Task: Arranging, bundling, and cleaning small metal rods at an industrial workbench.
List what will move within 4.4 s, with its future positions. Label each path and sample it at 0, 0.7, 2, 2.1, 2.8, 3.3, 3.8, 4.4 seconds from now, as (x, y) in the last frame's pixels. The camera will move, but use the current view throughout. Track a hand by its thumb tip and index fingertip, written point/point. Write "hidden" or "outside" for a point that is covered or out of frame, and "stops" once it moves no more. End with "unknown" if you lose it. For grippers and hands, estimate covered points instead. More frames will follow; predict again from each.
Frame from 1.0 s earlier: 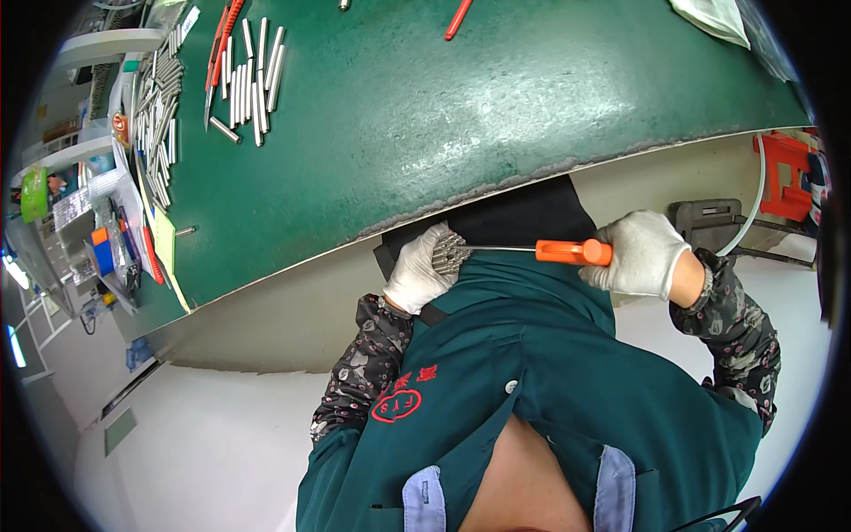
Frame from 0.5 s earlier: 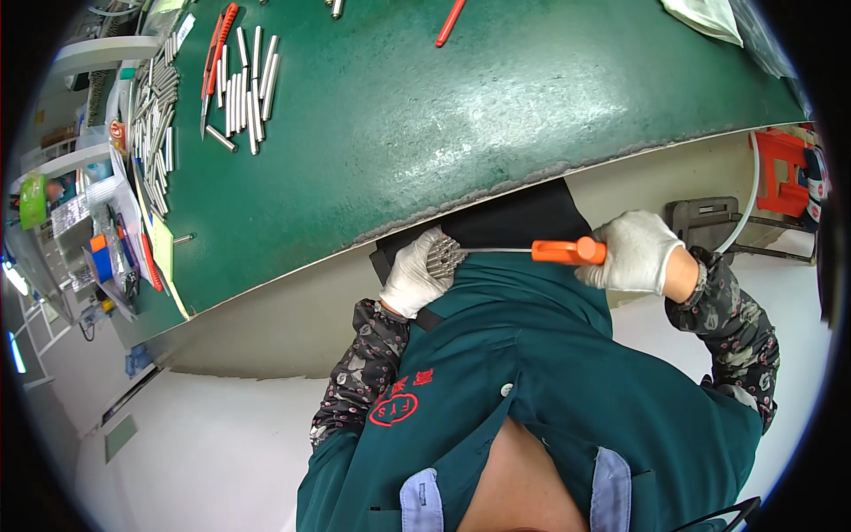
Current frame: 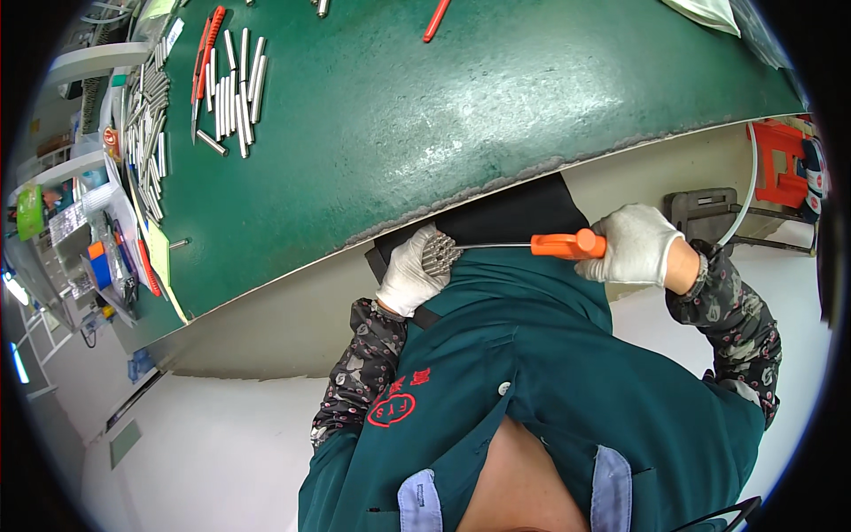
orange air blow gun: (566, 245) (568, 253) (560, 250) (563, 242) (566, 235) (570, 238) (563, 257) (596, 215)
right hand: (583, 265)/(603, 251) (586, 279)/(605, 264) (575, 276)/(597, 260) (574, 274)/(596, 258) (580, 257)/(604, 246) (583, 268)/(605, 254) (577, 285)/(601, 267) (611, 242)/(633, 236)

